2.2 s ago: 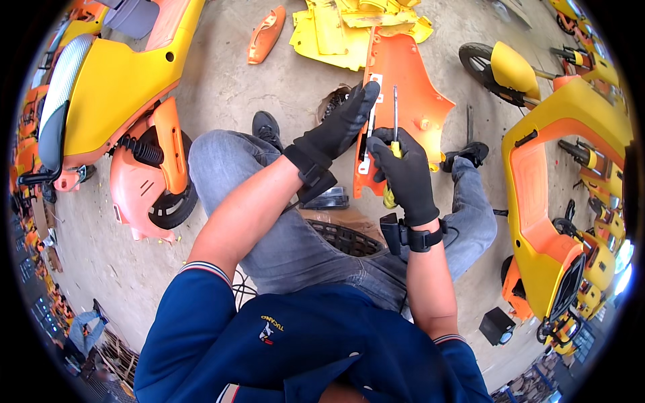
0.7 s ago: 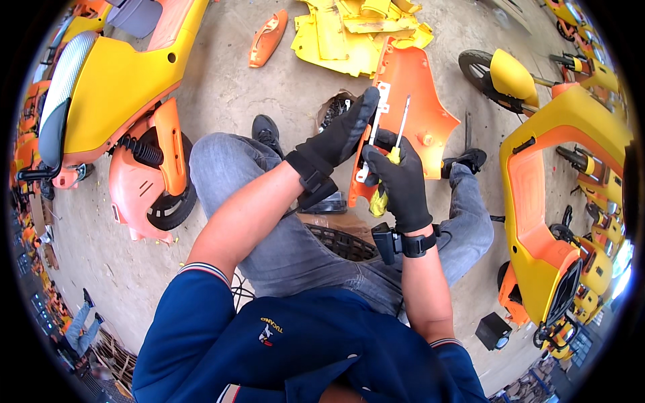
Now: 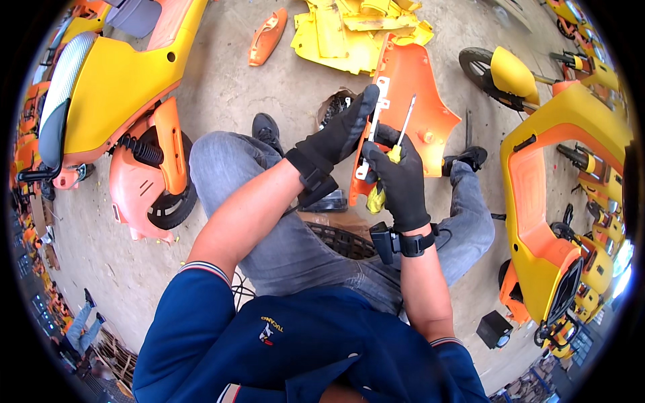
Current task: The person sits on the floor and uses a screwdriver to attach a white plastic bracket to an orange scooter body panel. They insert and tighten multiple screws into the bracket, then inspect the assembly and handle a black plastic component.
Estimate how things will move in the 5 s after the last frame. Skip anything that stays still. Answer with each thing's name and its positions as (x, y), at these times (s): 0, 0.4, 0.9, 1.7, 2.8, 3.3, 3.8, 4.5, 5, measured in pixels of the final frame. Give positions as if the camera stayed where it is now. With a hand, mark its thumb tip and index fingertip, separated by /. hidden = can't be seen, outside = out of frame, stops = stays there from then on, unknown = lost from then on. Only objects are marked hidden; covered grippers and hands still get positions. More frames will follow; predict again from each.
orange scooter body panel: (413, 111) (414, 113) (415, 115) (419, 118) (415, 126) (401, 130) (403, 132) stops
yellow-handled screwdriver: (395, 153) (397, 152) (400, 153) (413, 146) (408, 148) (470, 167) (430, 199) stops
left hand: (370, 88)/(394, 99) (370, 95)/(389, 98) (374, 95)/(392, 98) (363, 89)/(393, 109) (387, 134)/(391, 131) (375, 123)/(375, 116) (377, 124)/(377, 121) (387, 137)/(383, 131) (382, 136)/(383, 128)
right hand: (372, 146)/(374, 131) (373, 145)/(375, 131) (375, 145)/(377, 132) (375, 140)/(379, 131) (372, 150)/(379, 143) (455, 147)/(458, 145) (430, 160)/(424, 154) stops

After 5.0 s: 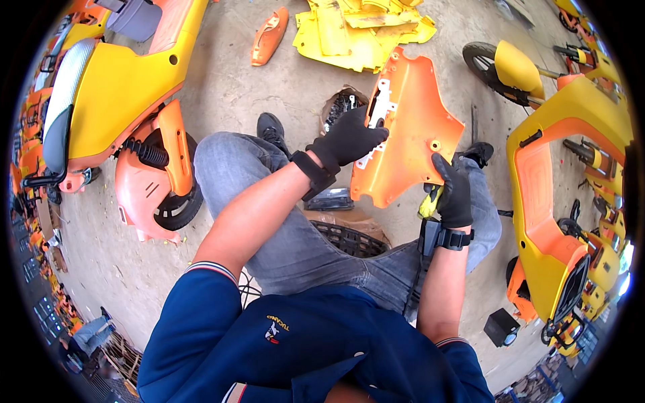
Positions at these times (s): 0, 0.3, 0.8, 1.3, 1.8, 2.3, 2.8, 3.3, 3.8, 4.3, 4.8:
orange scooter body panel: (410, 126) (412, 128) (408, 136) (383, 87) (346, 62) (318, 58) (345, 29) (320, 15) (337, 9) outside outside
white plastic bracket: (378, 121) (378, 127) (371, 143) (346, 104) (307, 80) (278, 61) (315, 48) (285, 29) (300, 15) outside outside
yellow-handled screwdriver: (432, 195) (436, 195) (438, 199) (446, 163) (394, 176) (381, 201) (368, 190) stops
left hand: (385, 134)/(386, 125) (391, 126)/(387, 129) (384, 131)/(380, 137) (349, 94)/(354, 105) (307, 78)/(314, 69) (275, 60)/(285, 48) (307, 25)/(310, 23) (304, 40)/(306, 33) (304, 41)/(305, 32) (338, 26)/(338, 27) (341, 24)/(340, 25)
right hand: (438, 156)/(433, 151) (439, 157)/(436, 154) (440, 157)/(435, 154) (453, 140)/(445, 136) (389, 179)/(388, 177) (377, 193)/(378, 196) (366, 171)/(371, 175) (329, 127)/(331, 120) (355, 126)/(353, 124) (381, 149)/(373, 156) (396, 150)/(390, 151)

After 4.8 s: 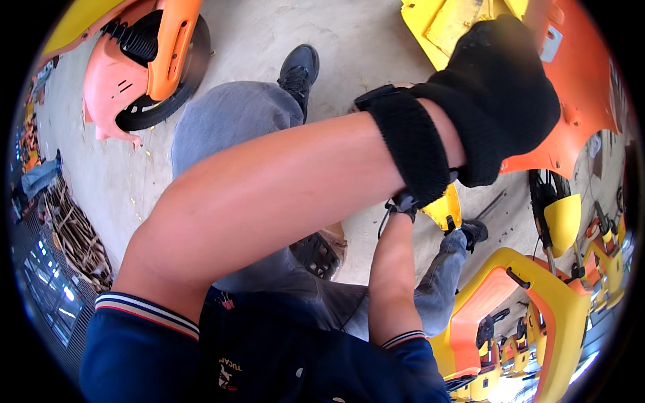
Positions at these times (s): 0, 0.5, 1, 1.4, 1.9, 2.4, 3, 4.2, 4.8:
orange scooter body panel: (574, 86) (570, 100) (557, 96) (561, 108) (554, 126) (505, 175) (450, 229) (465, 233) (462, 239)
white plastic bracket: (550, 44) (546, 47) (529, 50) (537, 76) (531, 104) (484, 138) (427, 199) (457, 216) hidden
left hand: (518, 82)/(516, 81) (517, 92)/(517, 91) (498, 104)/(499, 101) (490, 116)/(492, 111) (511, 122)/(502, 104) (475, 156)/(473, 139) (446, 199)/(432, 195) (443, 229)/(450, 206) (442, 232)/(445, 212)
right hand: (413, 173)/(407, 170) (424, 182)/(414, 179) (371, 163)/(373, 168) (368, 165)/(375, 164) (385, 183)/(384, 184) (417, 262)/(422, 249) (252, 383)/(234, 370) (455, 265)/(486, 255) (453, 257)/(482, 254)

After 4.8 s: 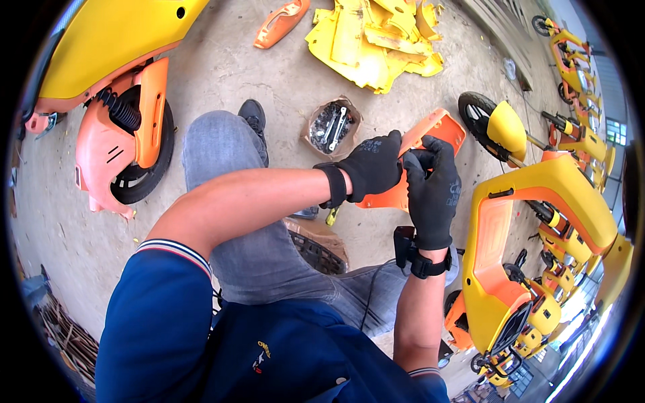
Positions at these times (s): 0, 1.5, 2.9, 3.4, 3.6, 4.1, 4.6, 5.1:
orange scooter body panel: (415, 161) (398, 188) (391, 198) (389, 198) (393, 195) (394, 197) (391, 199) (384, 204)
white plastic bracket: hidden (379, 184) (373, 191) (374, 187) (374, 189) (374, 189) (373, 189) (370, 194)
small black screwdriver: hidden hidden hidden hidden (423, 189) (425, 177) (414, 172) (405, 168)
left hand: (399, 164)/(393, 152) (394, 171)/(387, 161) (394, 175)/(383, 168) (390, 179)/(380, 170) (387, 178)/(380, 171) (384, 177)/(379, 173) stops
right hand: (410, 161)/(425, 145) (408, 157)/(408, 150) (404, 160)/(403, 154) (415, 163)/(409, 156) (429, 175)/(429, 161) (425, 184)/(437, 165) (415, 182)/(418, 168) (413, 184)/(405, 169)

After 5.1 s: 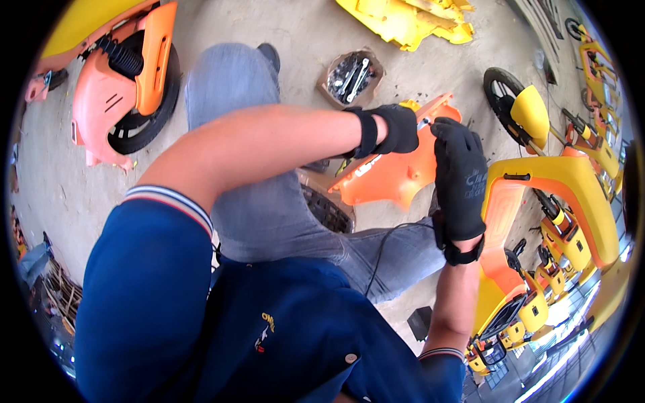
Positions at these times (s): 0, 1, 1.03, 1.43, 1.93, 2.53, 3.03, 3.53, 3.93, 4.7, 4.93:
white plastic bracket: (391, 151) (369, 170) stops
right hand: (443, 146)/(438, 129) (440, 136)/(448, 123) (439, 136)/(447, 121) (445, 137)/(446, 123) (446, 137)/(451, 122) (444, 135)/(451, 120) stops

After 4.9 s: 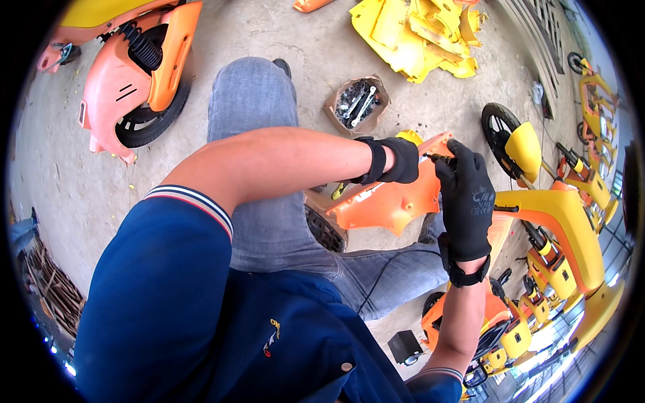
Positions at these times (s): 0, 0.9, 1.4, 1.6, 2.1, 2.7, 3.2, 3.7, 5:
orange scooter body panel: (400, 191) (399, 191) (401, 189) (411, 182) (438, 157) (451, 152) (461, 141) (461, 123) (458, 91)
white plastic bracket: (369, 192) (368, 191) (372, 187) (382, 179) (412, 151) (418, 146) (433, 141) (431, 122) (416, 64)
small black screwdriver: (441, 159) (439, 158) (440, 158) (477, 154) (466, 237) hidden hidden hidden hidden
left hand: (408, 171)/(400, 167) (405, 169)/(399, 165) (408, 168)/(401, 164) (411, 161)/(403, 156) (423, 146)/(413, 146) (438, 140)/(427, 143) (457, 153)/(443, 158) (448, 145)/(433, 156) (429, 90)/(430, 83)
right hand: (444, 166)/(451, 150) (440, 162)/(452, 159) (447, 157)/(455, 151) (491, 162)/(488, 154) (467, 233)/(463, 222) (432, 197)/(429, 192) (456, 187)/(453, 189) (466, 170)/(463, 174) (356, 181)/(354, 185)

